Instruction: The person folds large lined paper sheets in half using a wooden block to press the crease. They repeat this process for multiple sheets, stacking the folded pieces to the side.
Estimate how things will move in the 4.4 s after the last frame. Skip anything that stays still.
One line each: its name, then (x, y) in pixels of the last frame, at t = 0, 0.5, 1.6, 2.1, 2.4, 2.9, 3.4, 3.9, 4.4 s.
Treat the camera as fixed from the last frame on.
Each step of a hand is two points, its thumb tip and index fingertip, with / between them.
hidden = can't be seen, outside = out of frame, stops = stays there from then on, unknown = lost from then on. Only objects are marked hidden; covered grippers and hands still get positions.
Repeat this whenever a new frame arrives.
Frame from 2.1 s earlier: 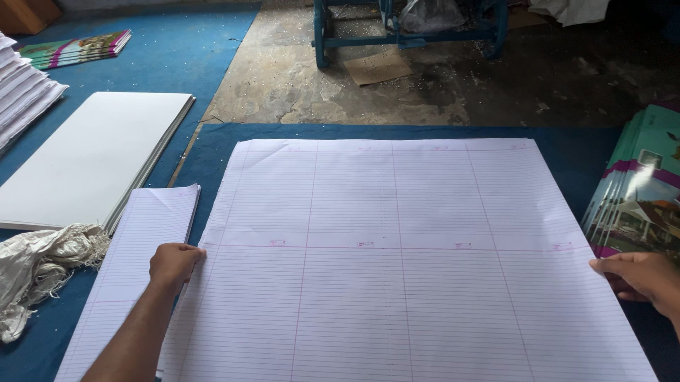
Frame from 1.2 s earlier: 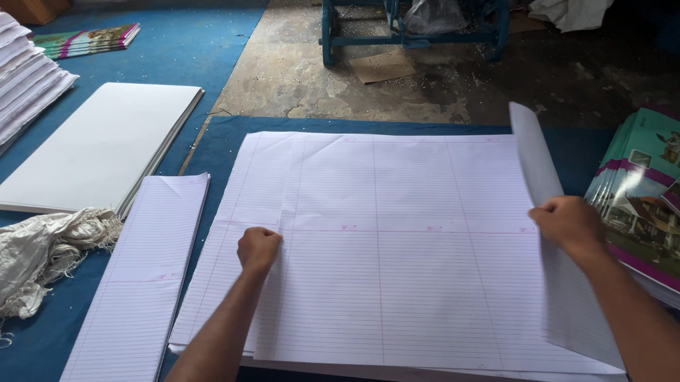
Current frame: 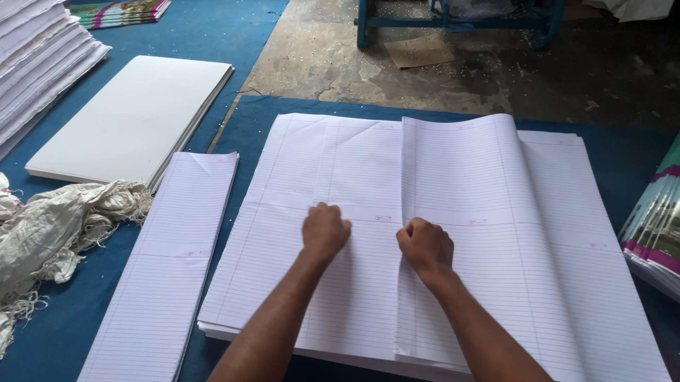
large lined paper sheets: (441, 225) (440, 227) (405, 228) (403, 228) (403, 229) (401, 229) (401, 230) stops
left hand: (349, 221)/(337, 229) (378, 227)/(374, 229) (317, 221)/(311, 222) (316, 223)/(304, 213) (315, 225)/(294, 207) (312, 224)/(293, 209) (308, 223)/(294, 210) (313, 223)/(315, 218) (371, 252)/(339, 227)
right hand: (402, 231)/(407, 239) (377, 232)/(384, 241) (465, 239)/(488, 205) (477, 230)/(487, 206) (482, 227)/(487, 205) (478, 232)/(486, 209) (472, 237)/(483, 210) (468, 241)/(480, 217) (482, 230)/(499, 214)

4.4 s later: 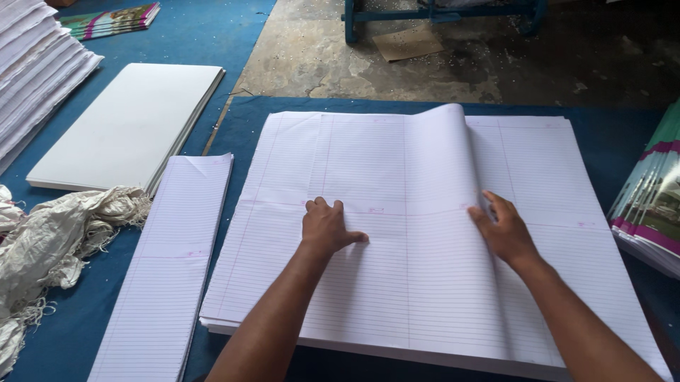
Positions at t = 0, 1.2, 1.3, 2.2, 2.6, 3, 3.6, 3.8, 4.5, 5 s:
dark wooden block: hidden (663, 348) (663, 348) (556, 241) (490, 256) (499, 248) (489, 200) (487, 190) (478, 156) (475, 136)
left hand: (365, 238)/(334, 216) (367, 242)/(376, 206) (366, 242)/(375, 207) (359, 236)/(375, 206) (356, 236)/(375, 206) (359, 236)/(376, 207) (360, 234)/(375, 197) (366, 237)/(375, 197) (367, 235)/(372, 200) (363, 220)/(371, 197)
right hand: (472, 211)/(488, 196) (650, 317)/(666, 306) (649, 319)/(661, 313) (559, 250)/(554, 220) (494, 265)/(482, 242) (504, 258)/(493, 238) (495, 205)/(488, 190) (493, 195)/(486, 181) (483, 162)/(479, 147) (480, 144)/(478, 127)

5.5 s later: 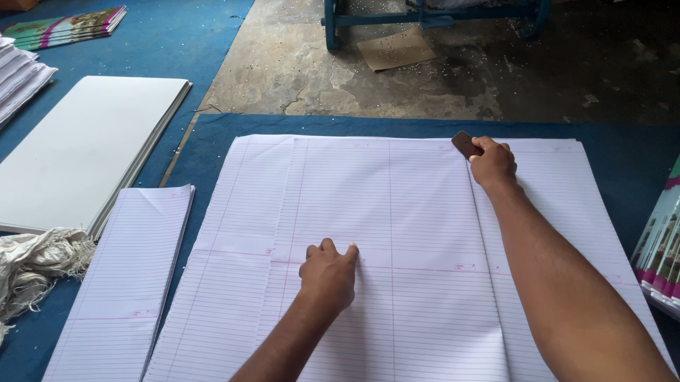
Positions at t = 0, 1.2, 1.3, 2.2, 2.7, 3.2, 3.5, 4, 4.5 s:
large lined paper sheets: (380, 267) (380, 270) (381, 271) (380, 285) (379, 284) stops
dark wooden block: (472, 151) (479, 210) (480, 217) (502, 303) (513, 354) outside outside outside outside
left hand: (335, 281)/(350, 245) (334, 289)/(365, 261) (335, 291)/(365, 265) (368, 349)/(365, 273) (367, 346)/(359, 270) (362, 346)/(355, 269) stops
right hand: (473, 159)/(477, 140) (479, 218)/(476, 198) (480, 225)/(475, 204) (509, 308)/(489, 284) (517, 360)/(497, 332) outside/(498, 377) outside outside outside/(513, 373)

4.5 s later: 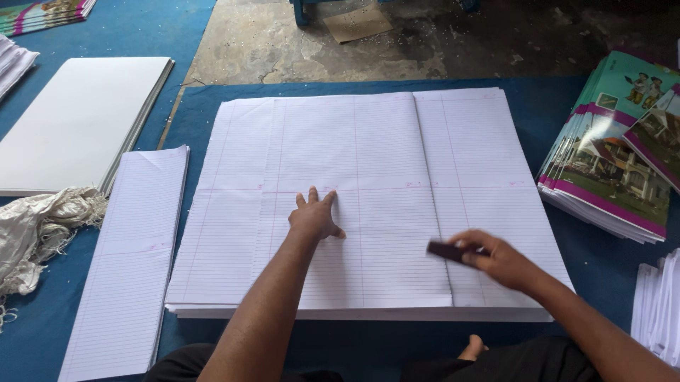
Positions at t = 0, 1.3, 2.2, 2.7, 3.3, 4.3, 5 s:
large lined paper sheets: (353, 194) (354, 196) (370, 192) (362, 191) (354, 192) (341, 192) (341, 193)
dark wooden block: (458, 255) (513, 222) stops
left hand: (344, 240)/(333, 189) (264, 218)/(263, 213) (301, 215)/(300, 209) (301, 215)/(302, 210) (309, 208)/(302, 209) stops
right hand: (464, 260)/(450, 246) (434, 218)/(447, 206) (426, 197)/(438, 183) (388, 220)/(385, 213) (365, 235)/(382, 191) (361, 202)/(375, 178) (351, 214)/(371, 179)

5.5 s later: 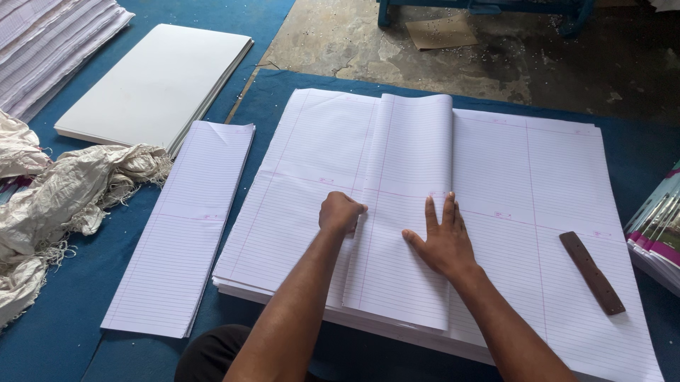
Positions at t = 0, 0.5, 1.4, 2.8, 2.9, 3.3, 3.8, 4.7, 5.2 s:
large lined paper sheets: (405, 204) (404, 204) (405, 204) (407, 199) (407, 198) (408, 198) (408, 197) (411, 190) (410, 187)
dark wooden block: (592, 273) (592, 273) (588, 273) (450, 233) (450, 226) (449, 193) (447, 158) (450, 112) (454, 104)
left hand: (365, 208)/(358, 215) (358, 210)/(353, 212) (376, 222)/(376, 206) (382, 228)/(394, 181) (382, 227)/(398, 181) (382, 225)/(397, 182) (382, 225)/(397, 181) (380, 207)/(398, 177) (374, 207)/(395, 178)
right hand: (405, 232)/(432, 198) (403, 232)/(429, 199) (565, 253)/(589, 234) (453, 241)/(443, 222) (454, 235)/(443, 216) (453, 199)/(441, 183) (451, 166)/(445, 150) (451, 119)/(454, 104) (453, 113)/(461, 98)

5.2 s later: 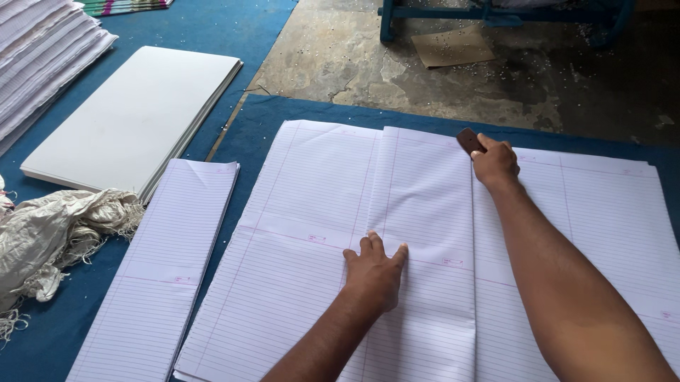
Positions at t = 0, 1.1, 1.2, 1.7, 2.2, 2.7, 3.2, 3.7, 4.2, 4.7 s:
large lined paper sheets: (422, 258) (421, 274) (423, 276) (422, 280) (420, 278) (418, 276) (420, 277) (418, 275) stops
dark wooden block: (475, 147) (468, 244) (469, 250) (469, 287) (467, 331) outside outside outside (624, 372) outside
left hand: (377, 285)/(403, 243) (376, 291)/(398, 264) (379, 293)/(395, 277) (400, 356)/(398, 280) stops
right hand: (473, 154)/(482, 135) (467, 251)/(463, 228) (468, 258)/(463, 234) (469, 297)/(461, 270) (469, 344)/(455, 314) outside outside outside outside/(617, 355) outside

